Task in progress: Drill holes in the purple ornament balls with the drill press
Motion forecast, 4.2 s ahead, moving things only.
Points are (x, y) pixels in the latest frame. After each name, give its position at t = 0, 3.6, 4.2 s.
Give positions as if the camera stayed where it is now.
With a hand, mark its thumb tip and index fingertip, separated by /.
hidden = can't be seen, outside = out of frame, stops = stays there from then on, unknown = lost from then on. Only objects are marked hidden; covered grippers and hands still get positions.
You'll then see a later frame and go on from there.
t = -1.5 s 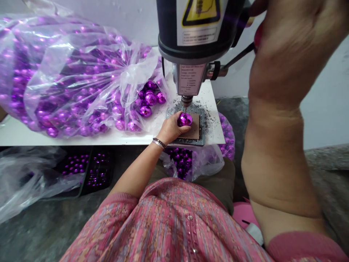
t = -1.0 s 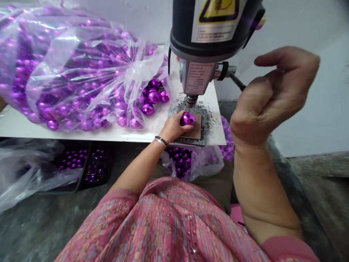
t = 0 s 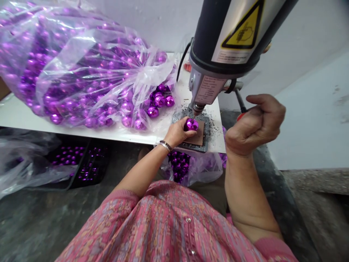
purple ornament ball: (153, 112) (191, 125) (191, 125)
drill press lever with red knob: (240, 102) (260, 76) (245, 98)
right hand: (252, 115)/(247, 99) (323, 31)/(278, 38) (274, 101)/(253, 80)

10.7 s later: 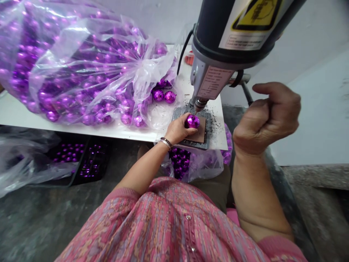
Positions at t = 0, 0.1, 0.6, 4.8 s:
purple ornament ball: (170, 97) (170, 97) (170, 97) (192, 122)
drill press lever with red knob: (247, 94) (246, 94) (240, 97) (270, 66)
right hand: (264, 105)/(252, 87) (262, 106)/(251, 89) (250, 114)/(240, 97) outside/(279, 40)

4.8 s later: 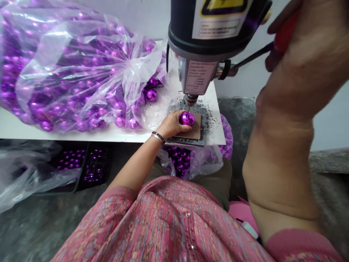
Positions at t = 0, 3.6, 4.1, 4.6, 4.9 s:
purple ornament ball: (152, 95) (174, 115) (182, 118) (187, 120) (187, 120)
drill press lever with red knob: (256, 55) hidden hidden hidden (248, 71)
left hand: (189, 128)/(188, 115) (179, 117)/(178, 113) (185, 123)/(182, 113) (188, 128)/(186, 111) (189, 128)/(185, 111)

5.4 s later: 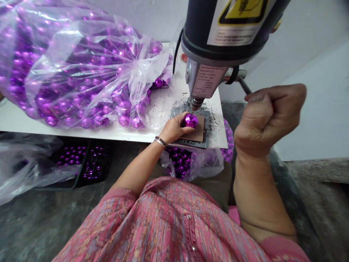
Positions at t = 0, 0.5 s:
right hand: (264, 98)/(245, 101) (254, 107)/(242, 105)

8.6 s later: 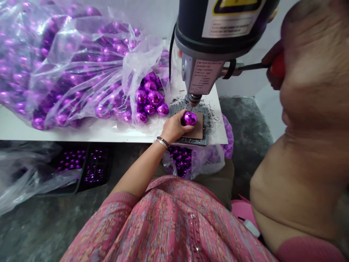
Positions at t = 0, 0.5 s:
drill press lever with red knob: (256, 66) (245, 82)
right hand: outside/(289, 54) (271, 79)/(247, 67)

